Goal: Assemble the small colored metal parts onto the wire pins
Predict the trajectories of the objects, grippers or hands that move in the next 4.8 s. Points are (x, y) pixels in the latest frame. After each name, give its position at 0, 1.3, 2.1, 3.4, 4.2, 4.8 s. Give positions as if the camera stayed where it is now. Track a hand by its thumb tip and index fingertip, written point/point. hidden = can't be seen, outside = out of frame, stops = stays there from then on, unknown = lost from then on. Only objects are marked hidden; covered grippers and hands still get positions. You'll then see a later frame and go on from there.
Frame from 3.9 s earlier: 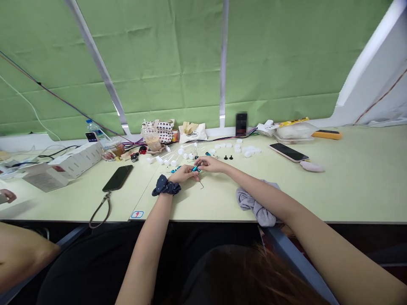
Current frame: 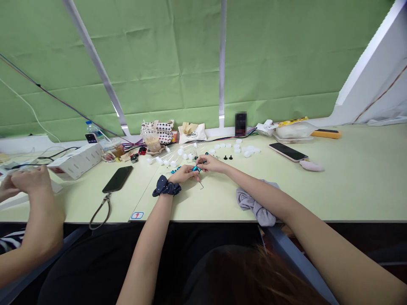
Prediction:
teal metal part with wire pin: (196, 169) (186, 165) (183, 167) stops
teal metal part with wire pin: hidden (206, 163) (206, 163) (207, 163) (214, 152) (216, 153)
left hand: (201, 173)/(201, 176) (190, 165)/(187, 169) (184, 169)/(184, 166) stops
right hand: (196, 167)/(198, 166) (211, 160)/(212, 158) (226, 156)/(224, 154) (205, 167)/(205, 165) (214, 154)/(211, 152) (217, 157)/(213, 156)

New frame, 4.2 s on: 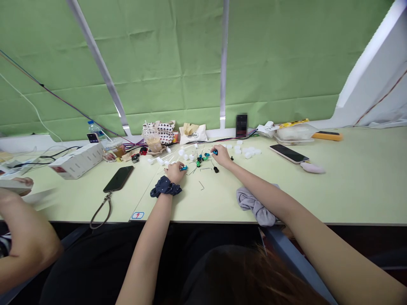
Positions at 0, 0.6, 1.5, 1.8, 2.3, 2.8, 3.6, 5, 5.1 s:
teal metal part with wire pin: (215, 152) (217, 153) (216, 151) (216, 150) (216, 151) (219, 147) (203, 157) (199, 165) (199, 165)
left hand: (185, 171)/(184, 167) (186, 171)/(185, 167) (186, 170)/(185, 167) (186, 171)/(185, 167) (186, 170)/(185, 167) (186, 171)/(185, 167) (190, 164)/(180, 147) (197, 169)/(196, 173) (197, 169)/(196, 173)
right hand: (214, 154)/(211, 153) (218, 158)/(214, 157) (215, 156)/(216, 153) (216, 153)/(219, 149) (213, 152)/(217, 150) (216, 150)/(219, 148) (200, 158)/(201, 155) (197, 165)/(199, 165) (196, 165)/(199, 165)

